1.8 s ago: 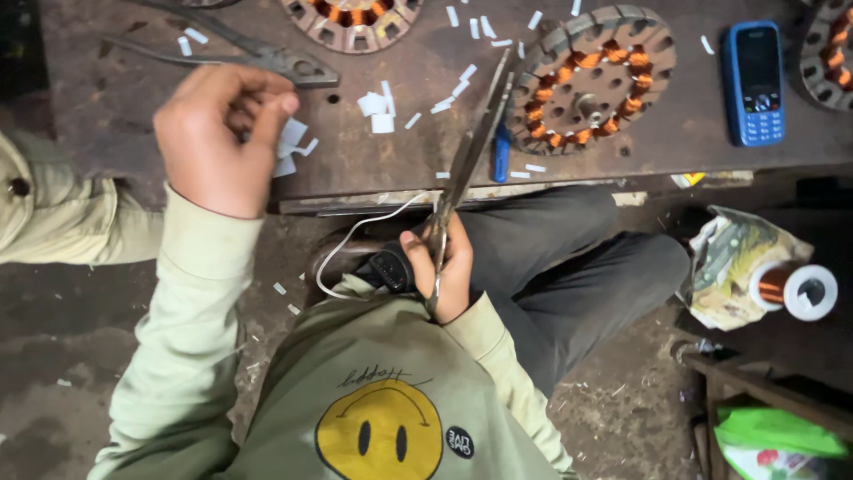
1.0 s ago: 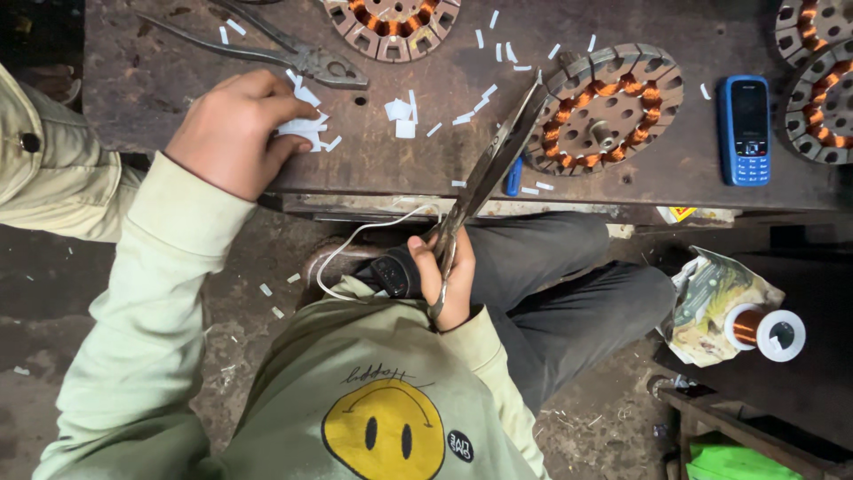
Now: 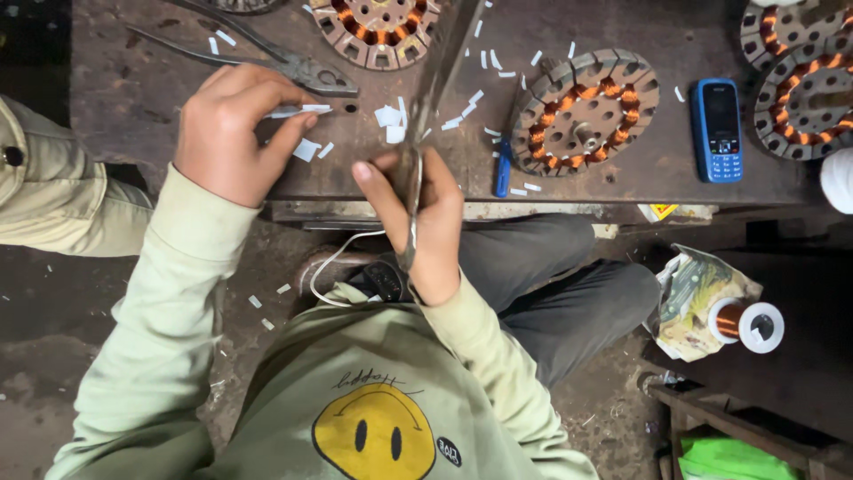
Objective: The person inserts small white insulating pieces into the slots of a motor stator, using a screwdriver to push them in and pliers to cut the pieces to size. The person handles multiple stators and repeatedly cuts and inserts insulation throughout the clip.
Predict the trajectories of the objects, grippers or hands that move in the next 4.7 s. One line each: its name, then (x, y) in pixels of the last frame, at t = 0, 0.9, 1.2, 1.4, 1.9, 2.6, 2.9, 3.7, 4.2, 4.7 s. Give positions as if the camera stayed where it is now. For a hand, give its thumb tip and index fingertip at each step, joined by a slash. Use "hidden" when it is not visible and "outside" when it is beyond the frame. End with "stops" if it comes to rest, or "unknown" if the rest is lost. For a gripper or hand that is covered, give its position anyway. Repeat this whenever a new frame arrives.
large metal scissors: (418, 120) (511, 94) (533, 116) (537, 135) (555, 119) (588, 122) (617, 125) (591, 119) (589, 124) (556, 131)
small stack of white insulation paper: (301, 111) (382, 139) (399, 150) (413, 156) (435, 145) (454, 153) (481, 157) (478, 177) (480, 176) (454, 184)
left hand: (306, 116)/(296, 104) (351, 156)/(356, 137) (369, 170)/(373, 149) (382, 179)/(388, 157) (389, 174)/(407, 151) (423, 178)/(435, 156) (435, 182)/(446, 159) (423, 200)/(466, 182) (328, 128)/(333, 113) (372, 140)/(385, 121)
right hand: (362, 172)/(382, 172) (386, 153)/(394, 139) (404, 171)/(427, 148) (414, 175)/(431, 152) (434, 168)/(445, 154) (473, 169)/(475, 163) (509, 172)/(512, 156) (505, 192)/(495, 180) (499, 195)/(498, 181) (476, 196)/(473, 190)

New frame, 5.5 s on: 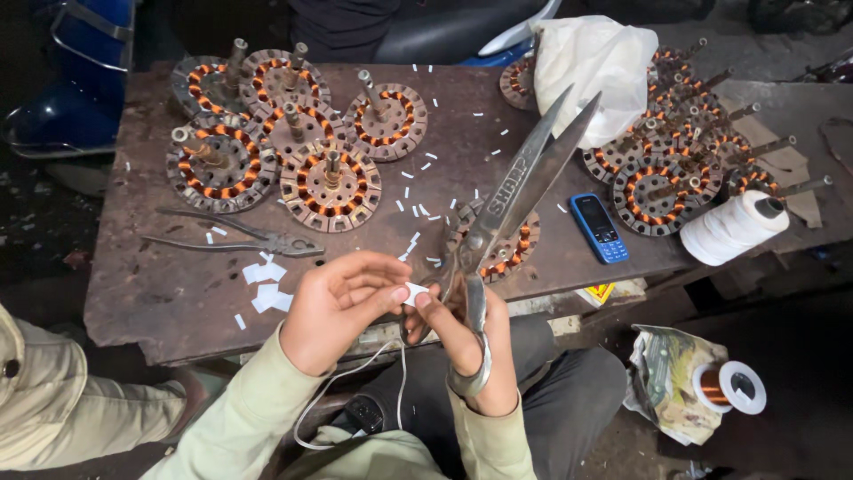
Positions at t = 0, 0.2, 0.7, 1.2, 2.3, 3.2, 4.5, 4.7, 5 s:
large metal scissors: (476, 243) (474, 248) (465, 241) (450, 240) (455, 252) (456, 267) (462, 247) (475, 246) (482, 249)
small stack of white insulation paper: (414, 293) (418, 304) (405, 302) (396, 299) (406, 294) (396, 289) (400, 301) (402, 302) (403, 309)
left hand: (398, 297)/(403, 275) (399, 302)/(406, 284) (279, 267)/(279, 254) (276, 288)/(274, 277) (392, 297)/(400, 285) (383, 294)/(386, 284) (391, 309)/(402, 280) (397, 318)/(407, 288) (401, 328)/(413, 294)
right hand: (423, 300)/(422, 299) (425, 306)/(423, 307) (419, 304)/(418, 303) (408, 301)/(412, 299) (407, 301)/(411, 304) (391, 303)/(407, 281) (407, 300)/(417, 289) (416, 305)/(426, 286) (419, 315)/(431, 297)

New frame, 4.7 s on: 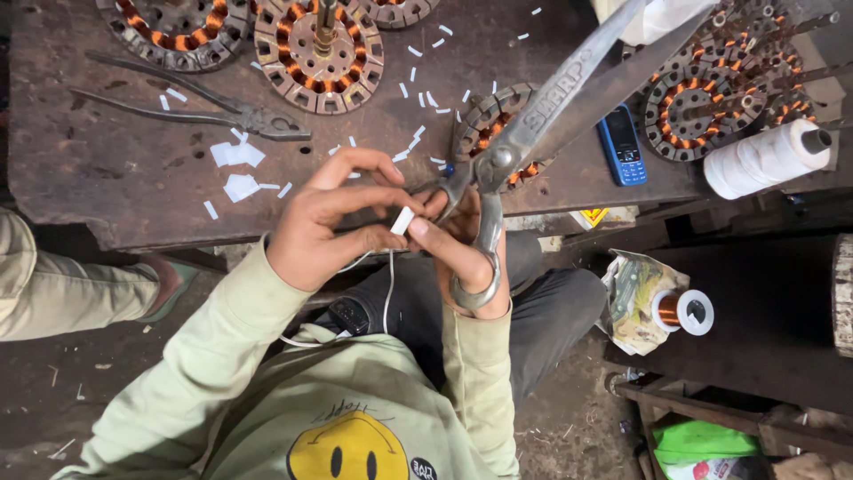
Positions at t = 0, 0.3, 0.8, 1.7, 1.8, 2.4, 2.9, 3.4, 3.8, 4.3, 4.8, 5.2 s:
large metal scissors: (501, 159) (510, 165) (528, 182) (399, 251) (398, 263) (395, 273) (395, 298) (398, 299) (402, 297) (401, 297) (399, 306) (393, 319)
small stack of white insulation paper: (403, 221) (404, 230) (414, 214) (354, 209) (362, 214) (382, 232) (381, 246) (383, 248) (386, 250) (390, 251) (388, 258) (391, 258)
left hand: (394, 238)/(410, 205) (399, 250)/(416, 211) (399, 234)/(407, 208) (347, 218)/(346, 205) (357, 224)/(357, 211) (376, 242)/(378, 232) (373, 255)/(373, 241) (373, 255)/(375, 242) (376, 256)/(376, 245) (376, 259)/(377, 247) (371, 265)/(376, 252) (388, 263)/(388, 251)
right hand: (419, 226)/(433, 204) (423, 239)/(439, 218) (424, 225)/(455, 218) (399, 327)/(413, 299) (400, 332)/(414, 306) (379, 326)/(400, 310) (392, 330)/(408, 319) (397, 328)/(406, 311) (394, 329)/(411, 309) (406, 323)/(411, 309) (385, 331)/(408, 316) (399, 343)/(413, 338)

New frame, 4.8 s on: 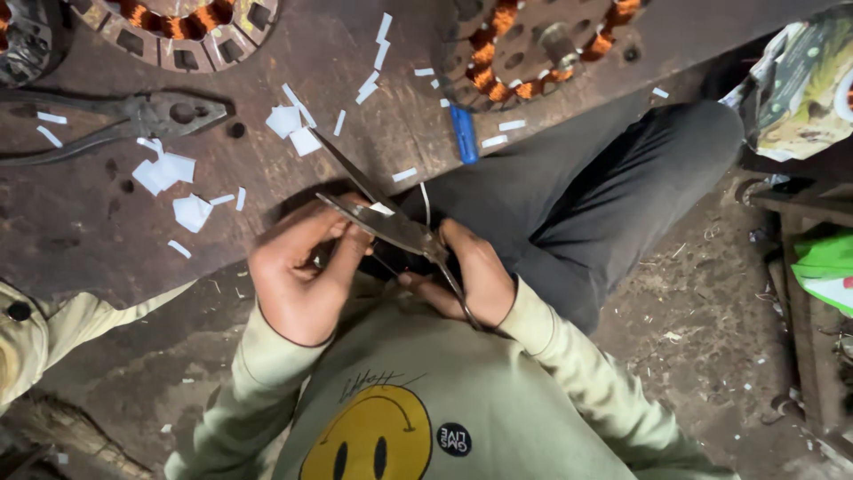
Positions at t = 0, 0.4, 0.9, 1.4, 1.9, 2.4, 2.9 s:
large metal scissors: (421, 241) (423, 244) (424, 252) (422, 251) (418, 249) (463, 252) (607, 260)
small stack of white insulation paper: (378, 209) (377, 223) (391, 221) (393, 223) (395, 221) (476, 235) (638, 242)
left hand: (357, 231)/(359, 207) (375, 232)/(371, 214) (364, 237)/(367, 218) (366, 242)/(364, 222) (371, 246)/(368, 225) (451, 244)/(454, 224) (624, 244)/(634, 229)
right hand: (411, 279)/(436, 253) (435, 272)/(451, 265) (421, 291)/(436, 254) (428, 290)/(439, 257) (432, 279)/(445, 266) (462, 288)/(481, 264) (534, 279)/(558, 273)

